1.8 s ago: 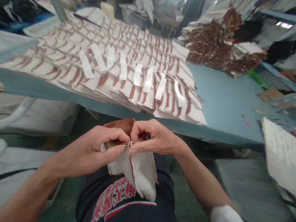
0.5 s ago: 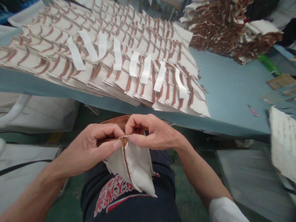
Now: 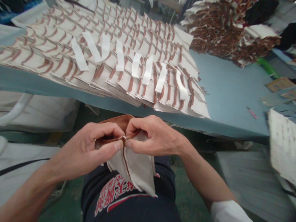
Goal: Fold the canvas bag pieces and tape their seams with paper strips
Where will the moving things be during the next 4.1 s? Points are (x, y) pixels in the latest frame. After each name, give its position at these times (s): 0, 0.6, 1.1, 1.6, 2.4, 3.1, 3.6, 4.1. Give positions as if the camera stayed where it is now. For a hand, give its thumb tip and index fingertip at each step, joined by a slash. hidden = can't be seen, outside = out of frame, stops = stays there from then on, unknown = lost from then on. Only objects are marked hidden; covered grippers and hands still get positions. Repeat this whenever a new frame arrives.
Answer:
left hand: (122, 141)/(120, 150) (116, 133)/(117, 143) (111, 137)/(121, 139) (108, 142)/(118, 141) unknown
right hand: (127, 144)/(132, 142) (127, 135)/(129, 136) (124, 138)/(127, 139) (129, 141)/(130, 143) (130, 143)/(132, 145) (125, 144)/(123, 145) (124, 145)/(129, 147) (122, 149)/(126, 148)

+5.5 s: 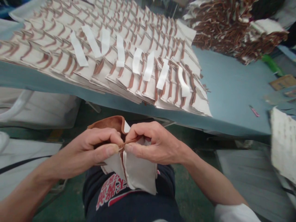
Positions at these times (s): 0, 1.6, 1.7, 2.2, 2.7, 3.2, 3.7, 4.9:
cream canvas bag piece with brown lining: (129, 161) (128, 151) (128, 149) (131, 149) (129, 151) (129, 153) (127, 154) (127, 160)
left hand: (116, 145)/(113, 157) (103, 129)/(97, 145) (104, 128)/(106, 139) (127, 129)/(126, 143) (126, 135)/(122, 144) (126, 134)/(126, 146) (121, 136)/(120, 147) (115, 140)/(110, 153)
right hand: (123, 150)/(131, 151) (124, 154)/(143, 138) (130, 153)/(144, 138) (120, 148)/(137, 132) (123, 149)/(136, 133) (121, 145)/(134, 134) (129, 133)/(133, 136) (126, 144)/(129, 144)

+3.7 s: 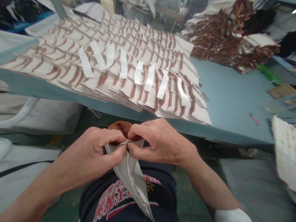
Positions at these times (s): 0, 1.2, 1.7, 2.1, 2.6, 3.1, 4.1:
cream canvas bag piece with brown lining: (129, 165) (129, 171) (131, 168) (131, 169) (130, 170) (132, 170) (138, 167)
left hand: (124, 146)/(122, 157) (117, 150)/(112, 163) (120, 149)/(117, 157) unknown
right hand: (131, 143)/(134, 146) (128, 154)/(131, 154) (130, 153)/(131, 154) (125, 154)/(128, 156) (131, 154)/(132, 156) (133, 153)/(133, 155) (125, 150)/(139, 149)

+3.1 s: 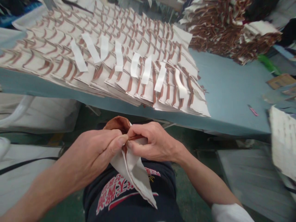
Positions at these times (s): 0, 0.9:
cream canvas bag piece with brown lining: (130, 162) (136, 158)
right hand: (131, 145)/(131, 148) (121, 142)/(137, 141)

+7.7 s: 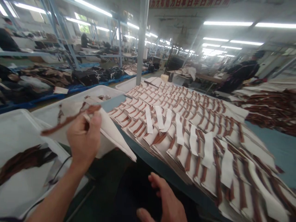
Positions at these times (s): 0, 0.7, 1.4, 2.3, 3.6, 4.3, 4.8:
cream canvas bag piece with brown lining: (103, 126) outside outside outside outside outside outside
left hand: (97, 114)/(97, 125) outside/(167, 218) outside outside outside outside outside

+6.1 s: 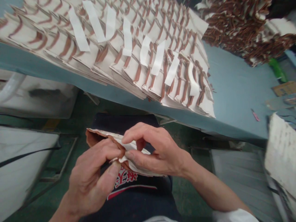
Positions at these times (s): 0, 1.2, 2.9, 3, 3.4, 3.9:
cream canvas bag piece with brown lining: (126, 152) (123, 160) (117, 160) (117, 160) (114, 164) (111, 165)
left hand: (117, 156)/(124, 166) (110, 158)/(117, 174) (112, 152)/(110, 168) unknown
right hand: (123, 155)/(120, 152) (119, 150)/(119, 157) (111, 142)/(120, 146) (112, 135)/(119, 141) (108, 154)/(99, 147) (104, 165)/(55, 145)

